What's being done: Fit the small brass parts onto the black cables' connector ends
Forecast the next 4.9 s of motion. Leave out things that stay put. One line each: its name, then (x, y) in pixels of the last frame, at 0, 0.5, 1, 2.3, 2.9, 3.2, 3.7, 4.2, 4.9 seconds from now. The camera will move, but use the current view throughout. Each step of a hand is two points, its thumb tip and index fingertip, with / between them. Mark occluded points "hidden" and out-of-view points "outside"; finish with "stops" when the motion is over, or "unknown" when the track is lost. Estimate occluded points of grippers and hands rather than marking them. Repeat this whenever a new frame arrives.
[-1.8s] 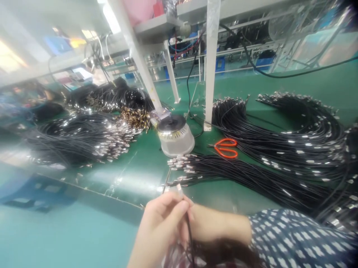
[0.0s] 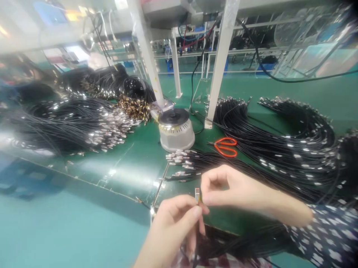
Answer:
black cable with silver connector: (198, 227) (201, 233) (201, 234) (190, 221) (193, 223) (196, 220) (194, 225) (184, 220) hidden
small brass-coloured strip: (200, 199) (202, 204) (202, 205) (192, 196) (193, 195) (195, 193) (192, 199) (182, 195) hidden
left hand: (205, 205)/(207, 215) (208, 209)/(210, 221) (208, 211)/(210, 222) (188, 189)/(193, 205) (197, 198)/(196, 207) (200, 198)/(196, 207) (201, 204)/(198, 212) (189, 197)/(188, 208) (173, 234)/(177, 239)
right hand: (198, 201)/(209, 204) (201, 207)/(211, 208) (202, 212)/(211, 208) (191, 194)/(197, 198) (194, 190)/(200, 199) (193, 191)/(201, 198) (187, 201)/(194, 197) (190, 175)/(197, 184) (200, 183)/(198, 177)

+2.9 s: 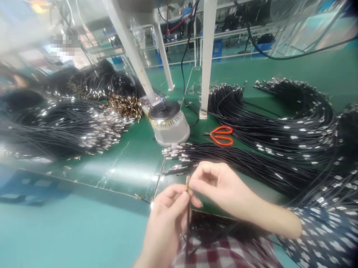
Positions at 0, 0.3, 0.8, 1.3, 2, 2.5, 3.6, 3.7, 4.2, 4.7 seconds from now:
black cable with silver connector: (188, 214) (190, 211) (189, 216) (180, 213) hidden hidden hidden hidden hidden hidden
small brass-coloured strip: (187, 188) (188, 186) (186, 192) (178, 189) hidden hidden hidden hidden hidden hidden
long bundle of black cables: (242, 162) (242, 162) (242, 162) (242, 162) (242, 162) (242, 162) (229, 158) stops
left hand: (192, 190)/(191, 198) (194, 190)/(192, 199) (195, 195)/(193, 203) (183, 190)/(185, 200) (176, 224)/(180, 229) (187, 220)/(190, 226) (189, 162)/(188, 164) (189, 161)/(188, 162) (189, 169)/(187, 168) (191, 171)/(190, 172)
right hand: (188, 183)/(195, 191) (184, 184)/(195, 189) (180, 195)/(188, 190) (184, 169)/(192, 176) (198, 174)/(195, 169) (197, 177)/(196, 176) (240, 181)/(241, 149) (243, 174)/(243, 154) (247, 167)/(245, 163) (246, 166)/(245, 160)

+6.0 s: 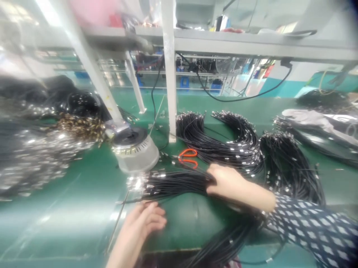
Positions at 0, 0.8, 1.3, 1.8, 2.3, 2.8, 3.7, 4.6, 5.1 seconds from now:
handful of black cables: (210, 177) (213, 158) (162, 213) (157, 214) (156, 218) (161, 236) (141, 245) stops
left hand: (157, 204)/(157, 206) (160, 202)/(162, 216) (127, 217)/(139, 192) (149, 203)/(152, 185) (148, 202)/(155, 190) (181, 230)/(191, 246) (169, 240)/(172, 241) unknown
right hand: (207, 190)/(208, 181) (228, 186)/(222, 180) (172, 225)/(176, 236) (171, 234)/(154, 228) (175, 235)/(164, 227) (180, 207)/(176, 217) (148, 209)/(151, 211) (130, 145)/(133, 151) (122, 153)/(130, 145)

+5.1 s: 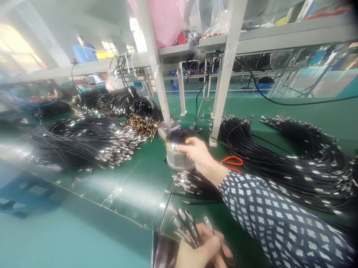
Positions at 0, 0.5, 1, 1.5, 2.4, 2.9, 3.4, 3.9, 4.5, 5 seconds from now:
handful of black cables: (190, 234) (194, 230) (201, 236) (203, 234) (201, 240) (202, 242) (202, 242) (195, 234) stops
small brass-coloured strip: hidden hidden (253, 257) (246, 249) (234, 237) (233, 237) (231, 236) (226, 232) (224, 232) (222, 230)
small brass-coloured strip: hidden (232, 218) (265, 259) (251, 238) (231, 209) (230, 210) (229, 213) (226, 206) (228, 208) (223, 207)
left hand: (219, 234)/(217, 241) (223, 233)/(223, 237) (242, 250)/(234, 250) (237, 241)/(231, 249) (236, 243)/(231, 250) (239, 246)/(233, 253) (234, 239)/(231, 247) (222, 229)/(225, 240) (226, 233)/(225, 244) (230, 237)/(221, 244)
right hand: (176, 148)/(182, 143) (236, 197)/(236, 225) (241, 229)/(259, 267) (234, 216)/(232, 229) (235, 234)/(241, 240) (235, 235)/(241, 241) (230, 234)/(237, 241) (231, 229)/(231, 236) (225, 223)/(238, 243) (222, 224)/(230, 237)

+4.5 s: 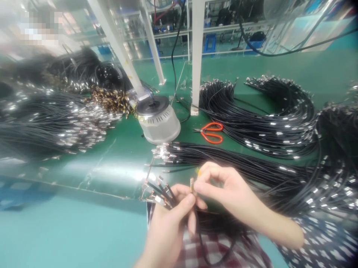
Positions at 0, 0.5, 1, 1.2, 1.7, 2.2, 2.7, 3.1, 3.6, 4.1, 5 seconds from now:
handful of black cables: (167, 198) (167, 198) (167, 197) (166, 196) (170, 187) (168, 188) (170, 196) (164, 202) stops
small brass-coloured strip: (198, 171) (193, 171) (188, 170) (187, 161) (187, 178) hidden hidden hidden (179, 178) (203, 191) (207, 194)
left hand: (196, 192)/(195, 200) (198, 195)/(191, 201) (195, 194)/(192, 201) (194, 191)/(195, 197) (181, 175)/(188, 183) (190, 200)/(194, 199) (199, 198)/(200, 200) (192, 193)/(195, 199) (198, 210)/(194, 208) (190, 193)/(187, 198) (195, 196)/(193, 202)
right hand: (194, 185)/(205, 199) (191, 186)/(198, 195) (186, 180)/(187, 192) (185, 183)/(185, 187) (187, 215)/(176, 211) (207, 179)/(199, 157) (179, 171)/(180, 166) (188, 177)/(186, 183) (184, 196)/(187, 201) (196, 168)/(199, 181) (195, 172)/(200, 185)

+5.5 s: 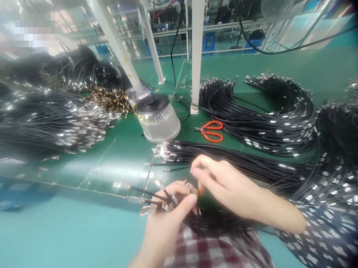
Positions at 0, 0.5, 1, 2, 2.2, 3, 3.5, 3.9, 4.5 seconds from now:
small brass-coloured strip: (201, 189) (200, 183) (195, 191) (195, 191) (195, 191) (194, 186) (192, 186) stops
left hand: (196, 195)/(193, 201) (194, 193)/(193, 195) (197, 196)/(199, 205) (198, 197)/(199, 203) (199, 198)/(198, 202) (199, 195)/(192, 200) (194, 192)/(195, 197) (192, 191)/(194, 199) (193, 192)/(196, 196)
right hand: (195, 171)/(195, 179) (202, 182)/(204, 188) (199, 190)/(204, 195) (200, 191)/(204, 195) (201, 192)/(204, 195) (198, 186)/(201, 193) (190, 185)/(198, 192) (190, 185)/(197, 191) (191, 190)/(199, 191)

